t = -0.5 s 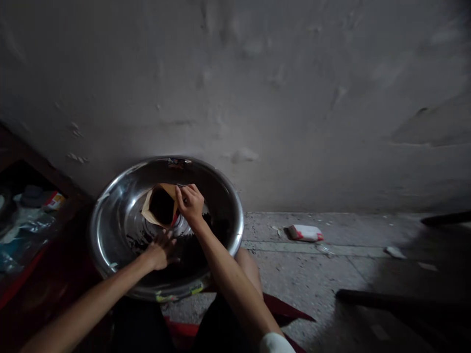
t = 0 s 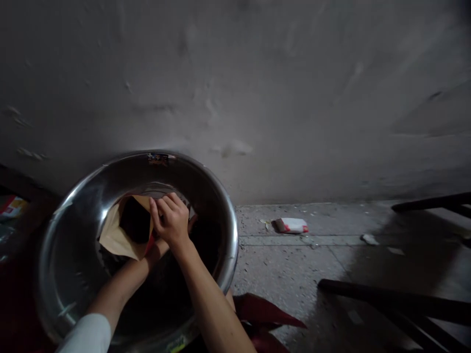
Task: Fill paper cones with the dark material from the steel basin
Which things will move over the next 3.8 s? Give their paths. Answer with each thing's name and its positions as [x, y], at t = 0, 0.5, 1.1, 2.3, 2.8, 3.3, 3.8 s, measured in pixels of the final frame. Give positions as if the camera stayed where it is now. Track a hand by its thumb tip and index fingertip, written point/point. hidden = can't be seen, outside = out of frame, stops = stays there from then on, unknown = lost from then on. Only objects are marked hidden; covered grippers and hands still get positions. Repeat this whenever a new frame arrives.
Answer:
red paper bag with brown lining: [132, 226] [131, 226] [131, 231] [144, 227] [133, 228] stops
dark loose dried leaves: [158, 283] [168, 292] [145, 284] [138, 213] [155, 276] [164, 275] [163, 282]

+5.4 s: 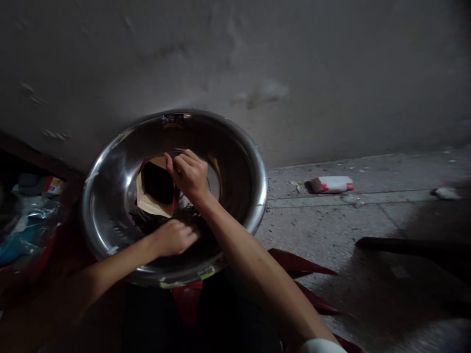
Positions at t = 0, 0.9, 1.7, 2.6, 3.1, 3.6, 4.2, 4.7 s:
red paper bag with brown lining: [157, 187] [157, 187] [156, 178] [160, 186] [161, 185] [162, 187] [162, 179] [157, 187]
dark loose dried leaves: [193, 229] [187, 234] [174, 202] [184, 237] [191, 240] [188, 240] [158, 186] [198, 236]
left hand: [193, 236]/[193, 235] [204, 242]/[209, 239] [187, 198]/[180, 212] [175, 235]/[170, 227] [184, 256]/[191, 240] [186, 252]/[185, 247] [168, 190]/[165, 194] [190, 252]/[188, 251]

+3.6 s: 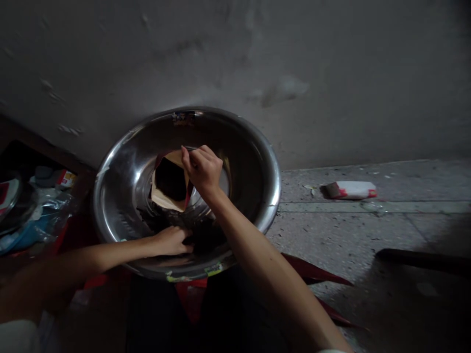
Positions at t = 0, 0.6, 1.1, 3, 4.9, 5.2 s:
dark loose dried leaves: [194, 237] [168, 181] [205, 234] [198, 238] [204, 229] [204, 229]
left hand: [192, 248]/[191, 244] [178, 185]/[174, 190] [197, 248]/[194, 248] [192, 243]/[201, 227] [191, 239]/[195, 231] [203, 224]/[210, 216]

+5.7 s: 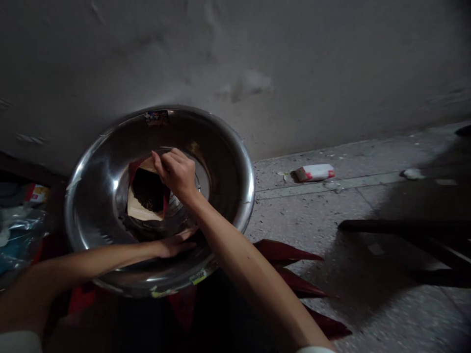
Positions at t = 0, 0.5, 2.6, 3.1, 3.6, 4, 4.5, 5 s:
red paper bag with brown lining: [147, 190] [147, 193] [147, 195] [149, 195] [145, 199] [136, 175] [126, 159] [119, 181]
dark loose dried leaves: [188, 235] [184, 244] [169, 248] [182, 240] [170, 248] stops
left hand: [197, 246]/[202, 230] [192, 250]/[196, 246] unknown
right hand: [152, 155]/[161, 171] [152, 157]/[162, 173] [153, 157]/[163, 175] [154, 157]/[163, 174] [148, 164]/[158, 181] [160, 155]/[157, 161] [191, 160]/[191, 154] [150, 283]/[152, 268]

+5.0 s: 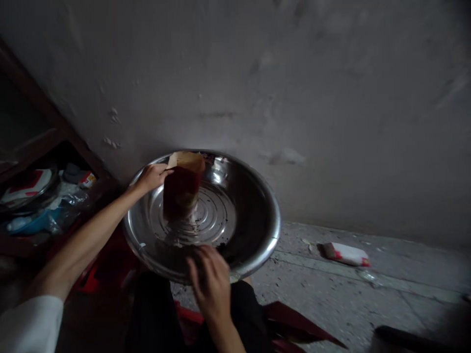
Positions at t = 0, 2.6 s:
red paper bag with brown lining: [183, 184] [200, 192]
large steel basin: [202, 216] [192, 216]
left hand: [172, 168]/[166, 175] [174, 188]/[174, 197]
right hand: [192, 263]/[197, 252] [192, 268]/[187, 273]

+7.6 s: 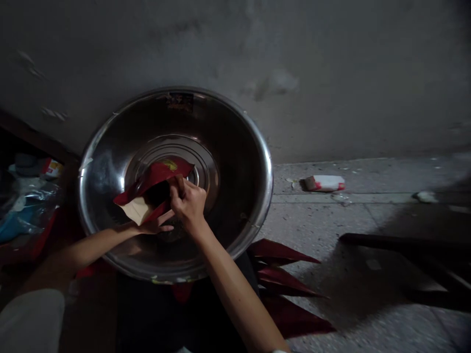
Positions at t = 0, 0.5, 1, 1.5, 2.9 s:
right hand: [172, 184]/[168, 179] [174, 175]/[170, 179] stops

